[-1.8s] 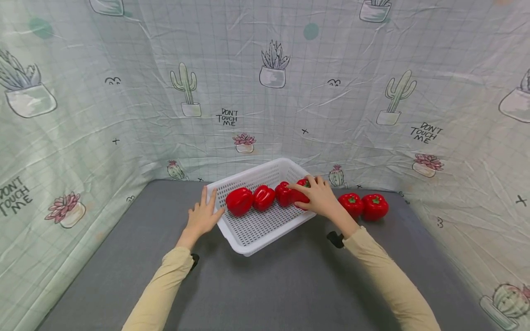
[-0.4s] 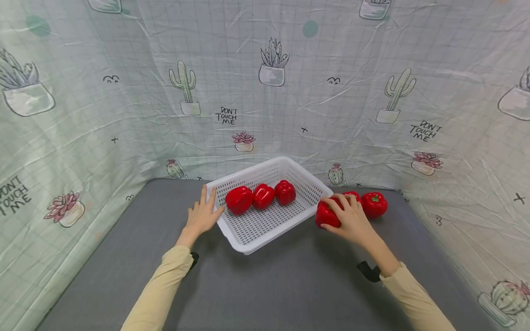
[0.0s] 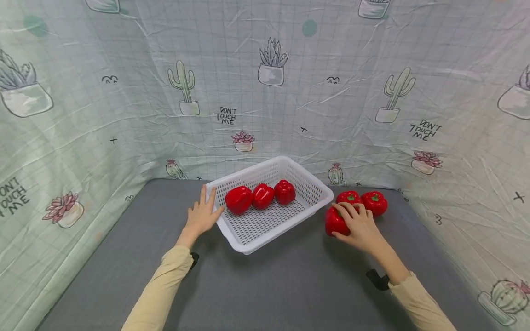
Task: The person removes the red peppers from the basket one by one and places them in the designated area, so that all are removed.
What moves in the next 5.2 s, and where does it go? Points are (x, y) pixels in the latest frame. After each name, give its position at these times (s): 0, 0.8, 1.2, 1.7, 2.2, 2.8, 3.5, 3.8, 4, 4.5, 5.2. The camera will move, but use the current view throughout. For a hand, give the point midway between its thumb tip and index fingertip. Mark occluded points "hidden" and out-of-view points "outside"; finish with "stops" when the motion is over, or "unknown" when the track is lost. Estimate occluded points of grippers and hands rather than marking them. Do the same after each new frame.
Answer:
red bell pepper: (338, 221) (350, 225) (353, 225) stops
right hand: (333, 221) (346, 227) (349, 227) (349, 225) (349, 224) (349, 224) (348, 222) (340, 216) (331, 209) (305, 193) (275, 197)

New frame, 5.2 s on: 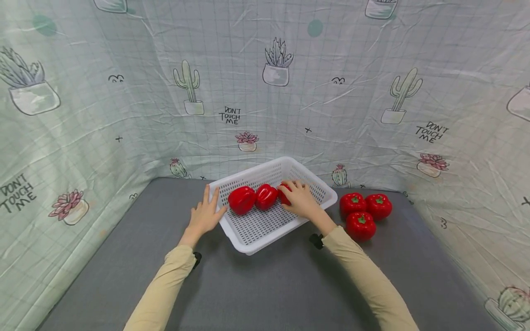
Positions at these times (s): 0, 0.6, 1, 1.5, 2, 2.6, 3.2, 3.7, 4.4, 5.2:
red bell pepper: (266, 197) (266, 197) (266, 196) (267, 200) (268, 204) (269, 207) (274, 204) (279, 199) (287, 201) (312, 209)
right hand: (278, 198) (267, 199) (263, 202) (265, 204) (267, 205) (268, 208) (272, 205) (276, 201) (287, 201) (311, 211)

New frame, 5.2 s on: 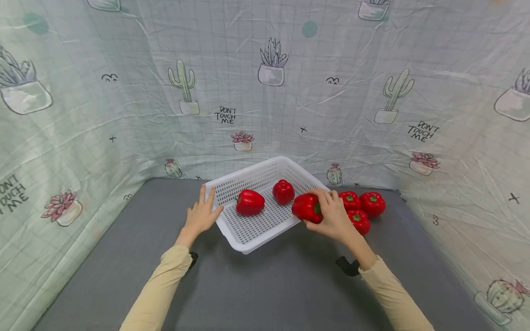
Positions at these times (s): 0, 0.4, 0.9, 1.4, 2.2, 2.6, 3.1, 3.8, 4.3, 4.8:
red bell pepper: (307, 208) (322, 215) (344, 223) (368, 225) (385, 222) (385, 222) (385, 224) (384, 227) stops
right hand: (306, 209) (319, 215) (340, 221) (364, 222) (384, 218) (385, 217) (385, 220) (383, 224) (383, 228) (383, 230)

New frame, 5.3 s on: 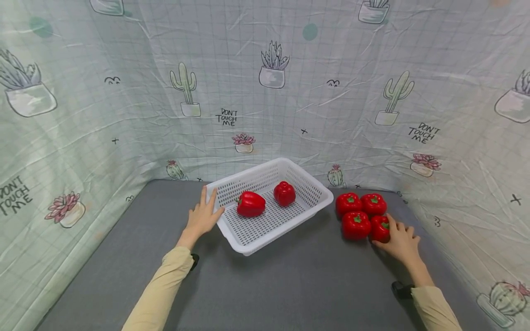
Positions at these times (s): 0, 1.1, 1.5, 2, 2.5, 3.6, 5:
right hand: (381, 230) (375, 217) (353, 211) (317, 212) (291, 208) (257, 202) (245, 210)

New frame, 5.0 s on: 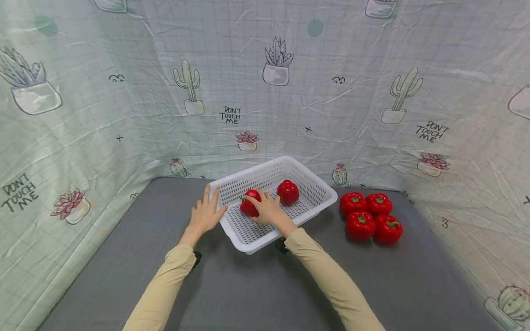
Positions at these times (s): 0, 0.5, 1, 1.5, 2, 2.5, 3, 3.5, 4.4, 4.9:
red bell pepper: (252, 203) (257, 209) (256, 210) (257, 208) (260, 204) (272, 199) (289, 207) (306, 218) (343, 244) (357, 249)
right hand: (248, 209) (251, 213) (251, 213) (253, 211) (258, 206) (271, 199) (287, 207) (303, 217) (340, 246) (354, 252)

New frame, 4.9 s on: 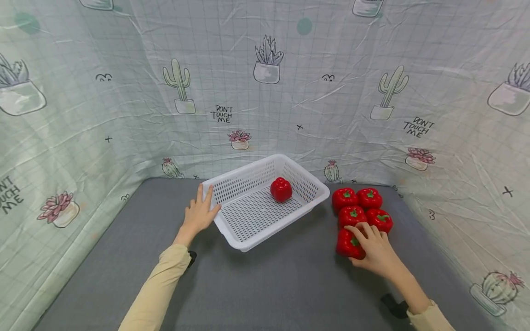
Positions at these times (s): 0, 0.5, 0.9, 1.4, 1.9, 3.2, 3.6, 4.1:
right hand: (347, 245) (351, 247) (354, 247) (354, 245) (351, 243) (346, 228) (335, 205) (310, 177)

